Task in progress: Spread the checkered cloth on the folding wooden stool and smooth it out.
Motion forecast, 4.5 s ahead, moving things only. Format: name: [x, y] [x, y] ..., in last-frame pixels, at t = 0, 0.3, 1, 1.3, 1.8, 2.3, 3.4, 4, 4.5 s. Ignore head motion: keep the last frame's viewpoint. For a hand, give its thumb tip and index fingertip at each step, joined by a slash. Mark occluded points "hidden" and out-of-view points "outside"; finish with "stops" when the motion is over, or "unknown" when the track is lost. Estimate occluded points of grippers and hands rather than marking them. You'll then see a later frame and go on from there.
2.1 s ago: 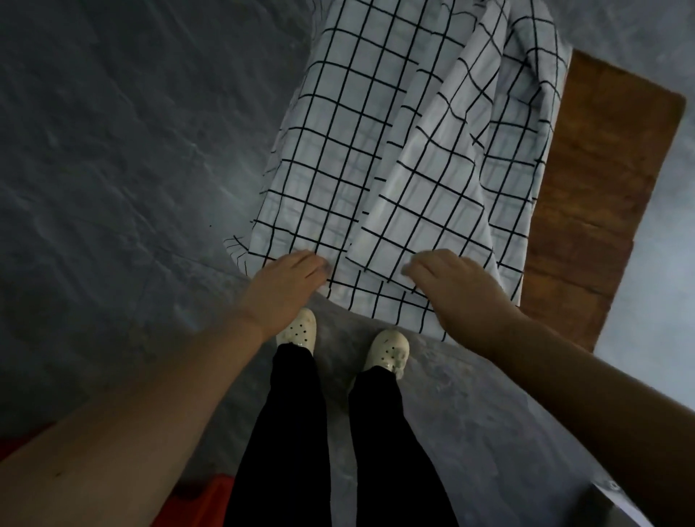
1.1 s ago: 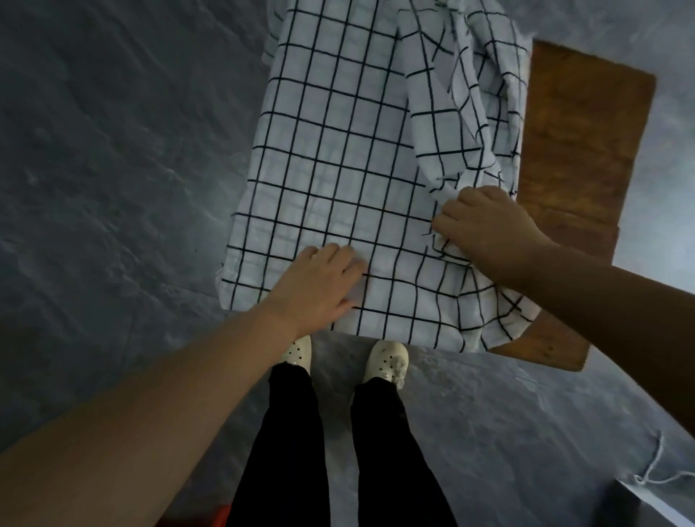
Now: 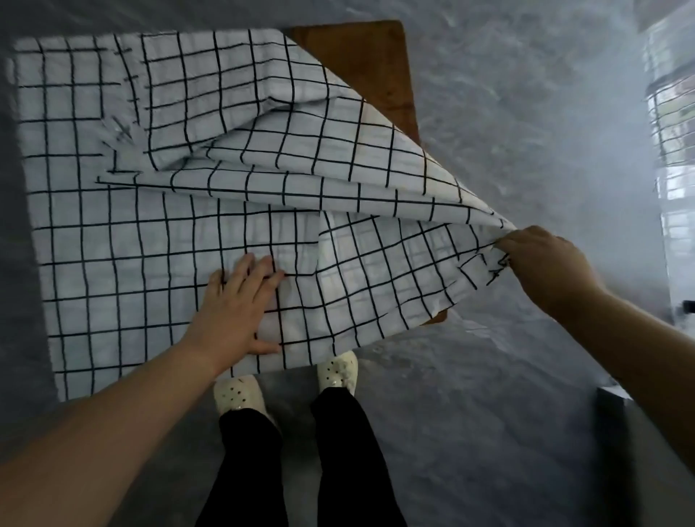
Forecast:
white checkered cloth: [239, 201] [242, 207] [228, 207] [227, 214] [219, 210] [233, 184] [317, 110] [276, 144] [251, 185]
left hand: [274, 361]/[271, 277] [284, 356]/[274, 291] [236, 273]/[225, 243] [219, 274]/[210, 237] [228, 248]/[213, 229] [313, 143]/[296, 112] [435, 73]/[436, 7] [399, 128]/[380, 101] [387, 195]/[372, 154]
right hand: [522, 261]/[495, 243] [526, 301]/[500, 279] [306, 262]/[302, 216] [239, 214]/[240, 161] [292, 164]/[265, 149] [383, 59]/[354, 49] [489, 3]/outside [402, 106]/[403, 53] [428, 182]/[433, 138]

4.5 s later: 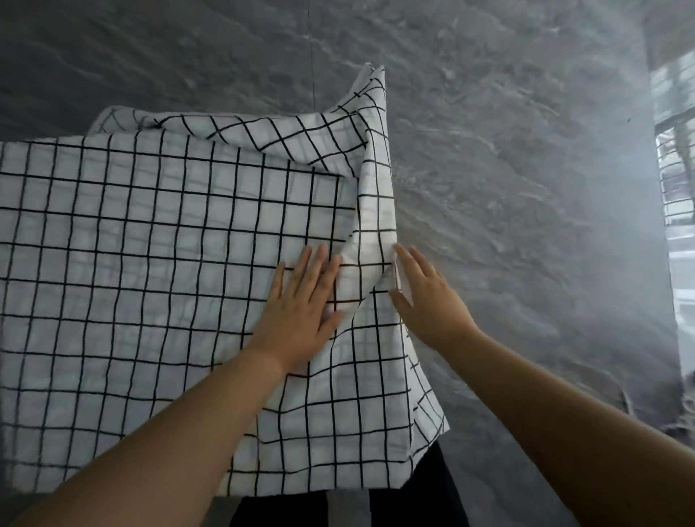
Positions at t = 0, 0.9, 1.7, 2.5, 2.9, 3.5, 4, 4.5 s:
white checkered cloth: [201, 299] [230, 334] [250, 346] [162, 349] [94, 358] [68, 371] [61, 377] [97, 332]
left hand: [344, 306]/[332, 258] [306, 481]/[335, 455] [341, 517]/[364, 508] [117, 491]/[74, 440] [32, 510]/outside [18, 488]/[5, 477] outside [35, 447]/[49, 402]
right hand: [391, 287]/[398, 240] [407, 476]/[424, 441] [470, 504]/[460, 481] [197, 501]/[181, 453] [42, 512]/[34, 449] [95, 489]/[38, 449] outside/[19, 489] [99, 404]/[91, 369]

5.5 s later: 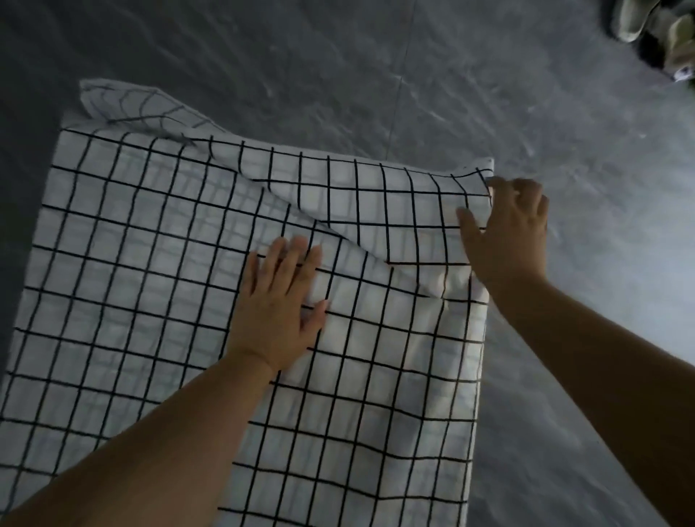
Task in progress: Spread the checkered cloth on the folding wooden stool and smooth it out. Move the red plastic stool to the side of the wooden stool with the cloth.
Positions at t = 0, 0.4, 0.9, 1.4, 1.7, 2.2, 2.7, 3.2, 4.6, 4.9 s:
white checkered cloth: [255, 331] [260, 313] [274, 304] [266, 304] [266, 312] [242, 343] [233, 323] [228, 317] [251, 385] outside
left hand: [325, 300]/[314, 248] [325, 299]/[314, 249] [323, 302]/[314, 249] [323, 301]/[311, 249] [323, 300]/[311, 248] [325, 303]/[318, 242] [115, 177]/[90, 128] [121, 190]/[100, 140] [311, 468]/[321, 393] outside
right hand: [463, 208]/[490, 180] [476, 179]/[473, 183] [518, 182]/[504, 189] [449, 222]/[464, 184] [433, 228]/[452, 188] [366, 274]/[374, 224] [217, 206]/[232, 157] [225, 217]/[242, 169] [408, 464]/[454, 416] outside

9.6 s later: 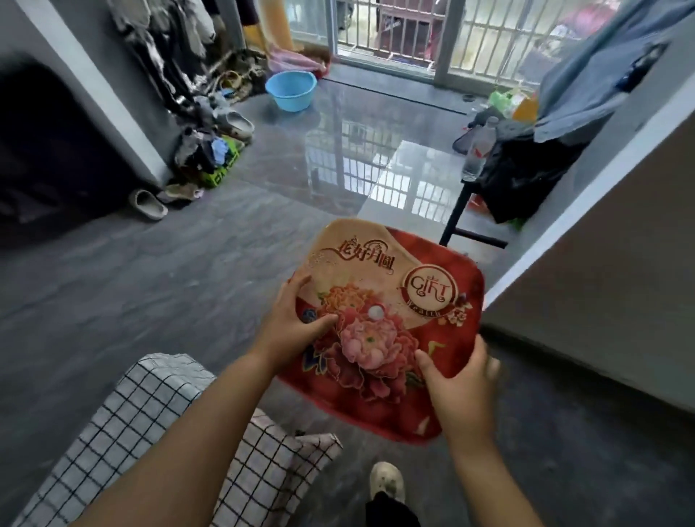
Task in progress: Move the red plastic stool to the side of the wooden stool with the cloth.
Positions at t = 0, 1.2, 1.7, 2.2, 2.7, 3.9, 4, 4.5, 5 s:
red plastic stool with floral seat: [378, 321] [268, 306] [264, 312] stops
left hand: [342, 316]/[315, 275] [250, 308]/[227, 283] [332, 261]/[322, 214] unknown
right hand: [416, 349]/[473, 328] [282, 333]/[310, 314] [378, 275]/[426, 250] unknown

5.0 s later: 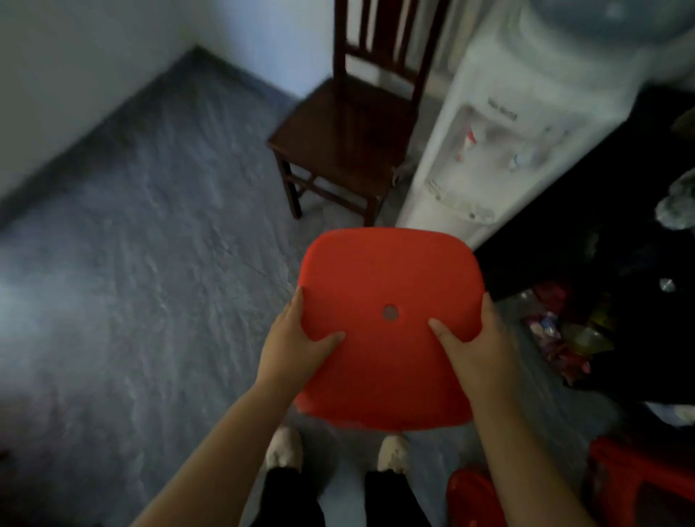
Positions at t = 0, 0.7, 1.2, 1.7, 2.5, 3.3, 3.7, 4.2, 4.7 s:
plain red plastic stool: [391, 317] hidden hidden hidden hidden outside outside outside hidden

